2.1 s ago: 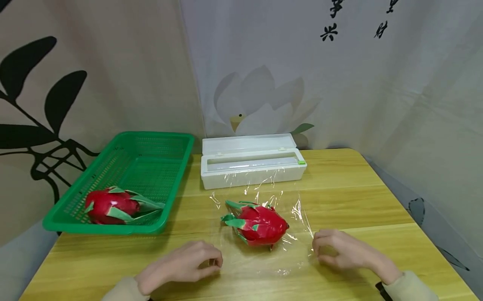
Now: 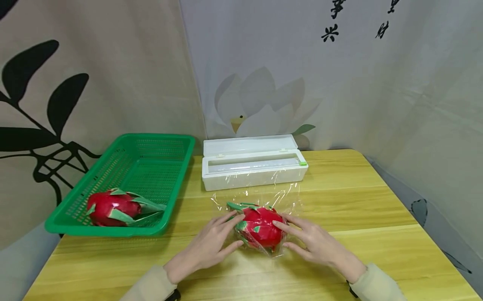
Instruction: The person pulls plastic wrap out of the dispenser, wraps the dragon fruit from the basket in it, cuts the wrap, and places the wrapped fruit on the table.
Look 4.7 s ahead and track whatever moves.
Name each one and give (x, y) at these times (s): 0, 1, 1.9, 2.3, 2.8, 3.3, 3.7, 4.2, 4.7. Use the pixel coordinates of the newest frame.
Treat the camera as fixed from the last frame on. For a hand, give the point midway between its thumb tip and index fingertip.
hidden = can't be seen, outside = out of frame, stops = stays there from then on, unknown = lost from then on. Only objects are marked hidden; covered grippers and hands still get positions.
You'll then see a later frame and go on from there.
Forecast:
red dragon fruit: (260, 227) (262, 222) (267, 213) (267, 212) (268, 206) (267, 205) (268, 204) stops
clear plastic wrap sheet: (260, 219) (261, 216) (265, 209) (265, 208) (266, 203) (266, 203) stops
left hand: (240, 228) (243, 228) (249, 215) (250, 214) (254, 212) (255, 209) (255, 208) (255, 204) (255, 202)
right hand: (274, 233) (273, 228) (280, 215) (280, 212) (282, 203) (280, 202) (277, 208) (279, 201) (278, 200)

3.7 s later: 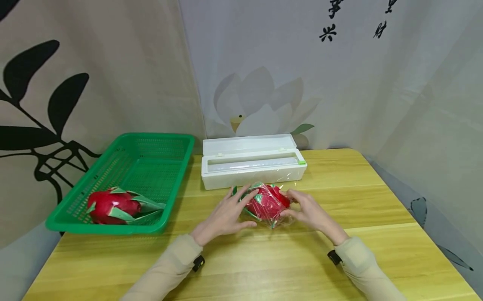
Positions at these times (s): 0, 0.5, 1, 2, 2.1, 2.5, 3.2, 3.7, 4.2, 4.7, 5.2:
left hand: (253, 206) (254, 202) (254, 200) (256, 190) (258, 188) (273, 172) (291, 166) (294, 169) (295, 169) (296, 168) (290, 169)
right hand: (275, 207) (278, 200) (277, 199) (298, 163) (295, 162) stops

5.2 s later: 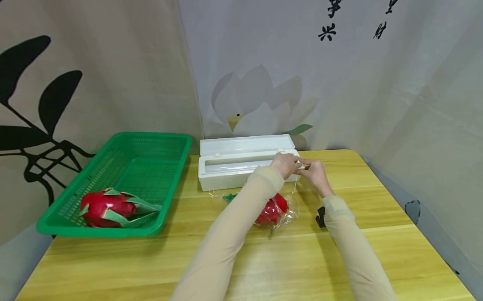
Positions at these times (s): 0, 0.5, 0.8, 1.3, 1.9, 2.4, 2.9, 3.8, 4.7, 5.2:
left hand: (289, 170) (288, 169) (282, 168) (278, 165) (281, 163) (263, 162) (249, 165) (251, 170) (240, 170) (212, 170)

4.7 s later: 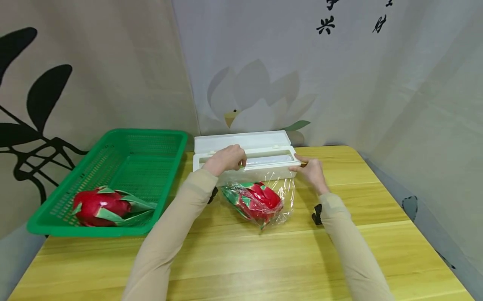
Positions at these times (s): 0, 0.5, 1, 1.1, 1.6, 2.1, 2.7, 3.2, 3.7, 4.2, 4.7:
clear plastic wrap sheet: (261, 199) (261, 199) (261, 199) (261, 199) (261, 199) (257, 200) (255, 209) (256, 212) (257, 213) (255, 213) (253, 208)
left hand: (237, 167) (209, 167) (205, 170) (208, 173) (209, 170) (213, 180) (220, 203) (225, 199) (225, 195) (222, 196) (222, 187)
right hand: (287, 161) (287, 161) (287, 160) (287, 160) (286, 162) (287, 173) (271, 215) (271, 213) (272, 202) (267, 206) (267, 202)

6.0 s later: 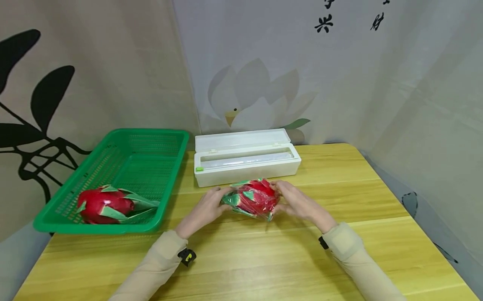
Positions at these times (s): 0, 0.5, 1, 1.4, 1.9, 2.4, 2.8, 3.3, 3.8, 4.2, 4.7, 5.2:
left hand: (231, 199) (226, 198) (224, 191) (226, 194) (228, 192) (237, 195) stops
right hand: (266, 200) (266, 192) (268, 189) (269, 191) (270, 190) (273, 192) (269, 194) (275, 199) (271, 194) (261, 193) (258, 191) (259, 186)

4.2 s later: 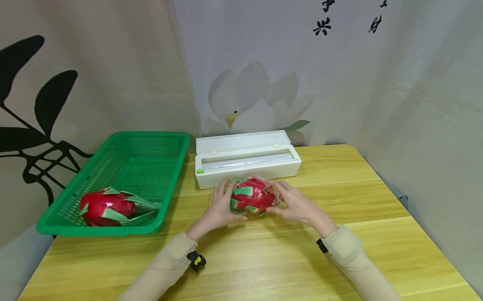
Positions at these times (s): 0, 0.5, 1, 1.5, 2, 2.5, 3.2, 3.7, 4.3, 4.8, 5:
red dragon fruit: (252, 196) (251, 195) (252, 198) (250, 199) (249, 199) (246, 200) (244, 200) (251, 197) (278, 192) (304, 189) (318, 187)
clear plastic wrap sheet: (252, 196) (251, 195) (252, 198) (250, 199) (249, 199) (246, 200) (241, 201) (247, 199) (274, 193) (301, 190) (314, 188)
left hand: (237, 198) (237, 196) (236, 197) (236, 200) (234, 200) (227, 194) (174, 187) stops
right hand: (262, 194) (259, 192) (260, 187) (260, 188) (258, 187) (243, 198) (240, 198) (249, 195) (275, 190) (304, 186) (316, 185)

